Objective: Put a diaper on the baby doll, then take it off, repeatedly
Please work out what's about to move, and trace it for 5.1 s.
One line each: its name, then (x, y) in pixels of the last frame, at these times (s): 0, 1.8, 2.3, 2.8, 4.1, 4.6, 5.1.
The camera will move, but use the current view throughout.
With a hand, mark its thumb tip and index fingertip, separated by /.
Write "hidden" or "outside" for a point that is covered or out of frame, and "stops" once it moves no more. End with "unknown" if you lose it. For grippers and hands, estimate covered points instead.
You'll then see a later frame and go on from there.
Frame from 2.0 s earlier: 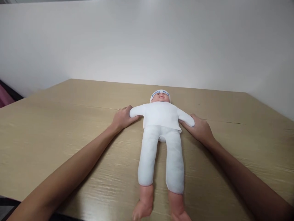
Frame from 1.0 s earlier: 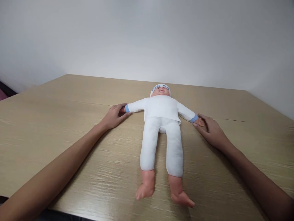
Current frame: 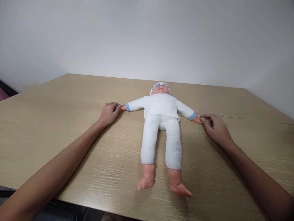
white diaper with orange print: hidden outside outside outside outside outside (158, 213)
left hand: (121, 105)/(121, 107) outside outside unknown

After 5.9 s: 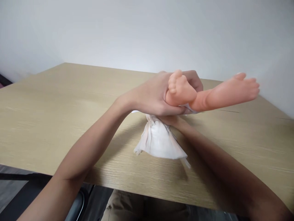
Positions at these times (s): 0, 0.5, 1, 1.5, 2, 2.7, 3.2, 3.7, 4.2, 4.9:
baby doll in white outfit: (177, 97) (170, 101) (169, 108) (164, 106) (164, 104) stops
white diaper with orange print: hidden hidden (165, 143) (165, 143) (163, 142) (166, 122) (167, 118) (164, 109) (162, 116) (162, 118)
left hand: (185, 109)/(198, 99) (178, 119)/(198, 111) (164, 143)/(176, 135) (134, 142)/(150, 146) (147, 154)/(149, 144) (155, 90)/(153, 94) (156, 119)/(156, 115) (160, 90)/(156, 96) (150, 89)/(148, 94) (182, 118)/(178, 109)

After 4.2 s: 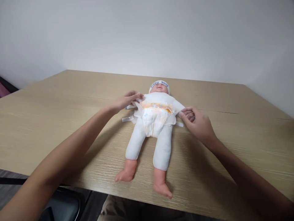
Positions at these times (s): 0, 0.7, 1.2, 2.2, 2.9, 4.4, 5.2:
left hand: (143, 93)/(142, 98) (175, 121)/(172, 112) (173, 123)/(172, 109) (135, 115)/(134, 111) (143, 100)/(136, 107) (151, 136)/(142, 132) (150, 133)/(142, 135)
right hand: (180, 112)/(182, 113) (177, 124)/(184, 127) (173, 109)/(178, 115) (164, 111)/(162, 106) (142, 110)/(143, 96) (157, 136)/(162, 139) (155, 140)/(158, 136)

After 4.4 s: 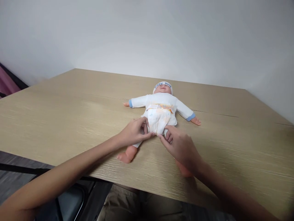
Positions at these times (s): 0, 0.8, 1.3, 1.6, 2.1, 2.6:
left hand: (156, 133)/(147, 130) (155, 131)/(147, 132) (153, 129)/(146, 120) (155, 129)/(153, 127) (151, 121)/(151, 121) (141, 113)/(141, 109)
right hand: (161, 133)/(165, 136) (160, 137)/(162, 134) (166, 130)/(170, 130) (163, 132)/(166, 134) (167, 129)/(168, 131) (185, 127)/(186, 120)

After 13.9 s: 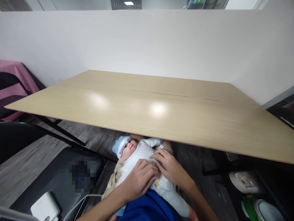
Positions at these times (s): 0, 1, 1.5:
white diaper with orange print: (161, 177) (178, 189) hidden
left hand: (155, 178)/(157, 179) (180, 180)/(177, 165) (175, 184)/(178, 171)
right hand: (156, 160)/(150, 160) (179, 188)/(180, 197) unknown

